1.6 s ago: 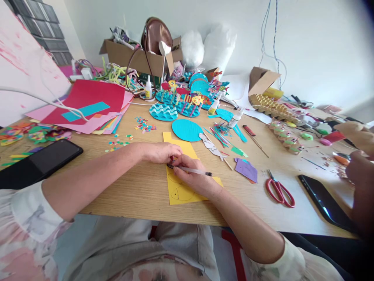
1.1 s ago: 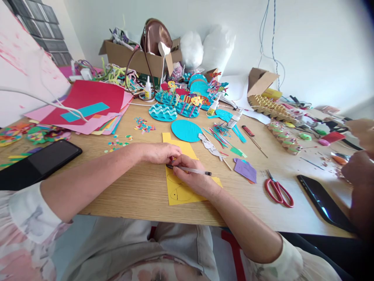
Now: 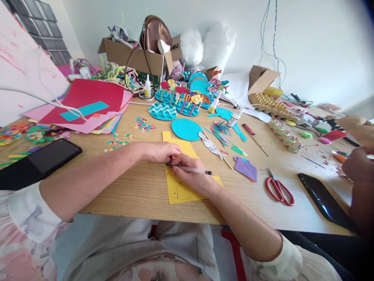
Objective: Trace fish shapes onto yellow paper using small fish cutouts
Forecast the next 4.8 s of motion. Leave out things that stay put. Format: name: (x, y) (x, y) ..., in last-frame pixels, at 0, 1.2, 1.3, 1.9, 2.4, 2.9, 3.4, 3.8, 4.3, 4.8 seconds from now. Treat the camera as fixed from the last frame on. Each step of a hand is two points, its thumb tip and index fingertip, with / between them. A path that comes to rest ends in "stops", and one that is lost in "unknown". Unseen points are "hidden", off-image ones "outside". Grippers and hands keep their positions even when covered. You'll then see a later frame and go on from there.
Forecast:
white pen with black tip: (193, 169) (193, 170) (193, 170) (194, 170) (199, 169) (200, 169) stops
right hand: (176, 169)/(173, 169) (176, 169)/(173, 169) (176, 169)/(173, 169) (177, 169)/(175, 170) (182, 170)/(180, 171) (184, 170)/(182, 171) stops

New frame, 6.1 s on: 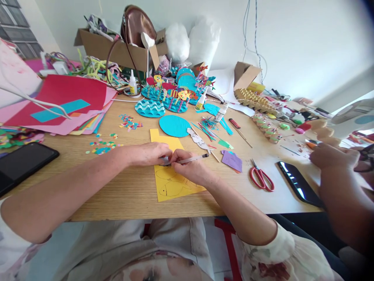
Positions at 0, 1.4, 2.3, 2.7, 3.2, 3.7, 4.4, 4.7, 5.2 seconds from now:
white pen with black tip: (189, 160) (193, 159) (194, 157) (193, 156) stops
right hand: (175, 165)/(173, 167) (180, 163)/(179, 164) (181, 161)/(180, 162) (180, 160)/(180, 161) (180, 160)/(179, 161) (182, 160)/(182, 161) (185, 159)/(184, 159) stops

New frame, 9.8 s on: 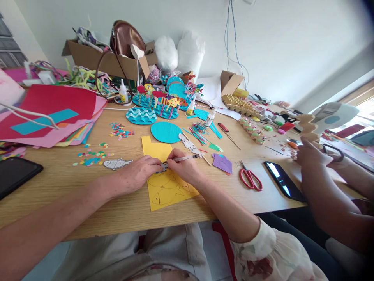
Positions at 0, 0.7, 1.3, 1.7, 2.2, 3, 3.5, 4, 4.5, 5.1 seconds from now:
white pen with black tip: (181, 159) (179, 158) (179, 159) (177, 157) (176, 157) (177, 157) (175, 164) (175, 161) (176, 154) (172, 154)
left hand: (154, 170)/(165, 172) (155, 171)/(165, 171) (155, 171)/(166, 172) (155, 171)/(165, 171) (152, 170)/(161, 172) (153, 172)/(160, 174) (152, 176)/(160, 175) (156, 179)/(166, 175) (151, 181)/(163, 175) (153, 180)/(164, 177)
right hand: (170, 161)/(169, 163) (169, 161)/(168, 162) (168, 161)/(167, 162) (167, 161)/(166, 163) (166, 161)/(164, 163) (164, 158)/(163, 160) (163, 159)/(161, 161) (163, 159)/(161, 161) (165, 157)/(162, 158) (165, 160)/(164, 161)

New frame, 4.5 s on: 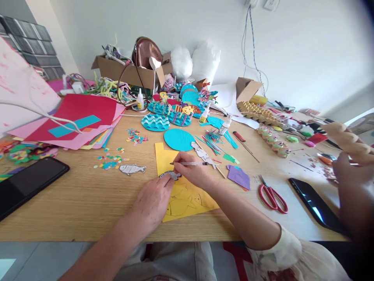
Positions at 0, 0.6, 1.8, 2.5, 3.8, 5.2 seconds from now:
white pen with black tip: (189, 163) (185, 163) (183, 164) (182, 164) (182, 163) (177, 162)
right hand: (177, 165)/(175, 166) (178, 169)/(177, 170) (174, 170)/(172, 171) (173, 170)/(172, 171) (172, 170)/(171, 171) (167, 171)/(166, 173)

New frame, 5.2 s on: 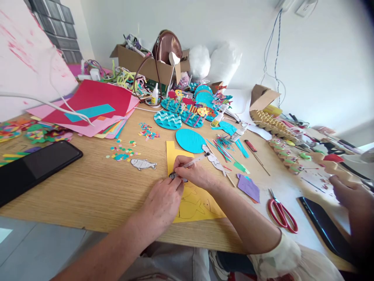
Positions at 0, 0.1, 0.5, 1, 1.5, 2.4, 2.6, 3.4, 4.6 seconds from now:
white pen with black tip: (191, 163) (191, 163) (189, 164) (192, 164) (200, 176) (200, 184) (201, 183) (203, 188) (197, 185)
small gray fish cutout: (175, 176) (175, 176) (175, 176) (179, 176) (183, 177) (174, 178) (174, 177) (180, 177) (181, 174)
left hand: (176, 189)/(183, 185) (176, 189)/(183, 184) (175, 191)/(182, 185) (175, 190)/(183, 184) (175, 184)/(187, 185) (171, 169)/(175, 177) (170, 170)/(175, 177) (170, 163)/(176, 165) (178, 166)/(184, 167)
right hand: (178, 171)/(177, 173) (178, 171)/(177, 173) (178, 172)/(177, 173) (180, 167)/(179, 168) (188, 170)/(184, 169) (180, 180)/(177, 180) (181, 178)/(178, 179) (193, 181)/(186, 173) (189, 180)/(188, 170)

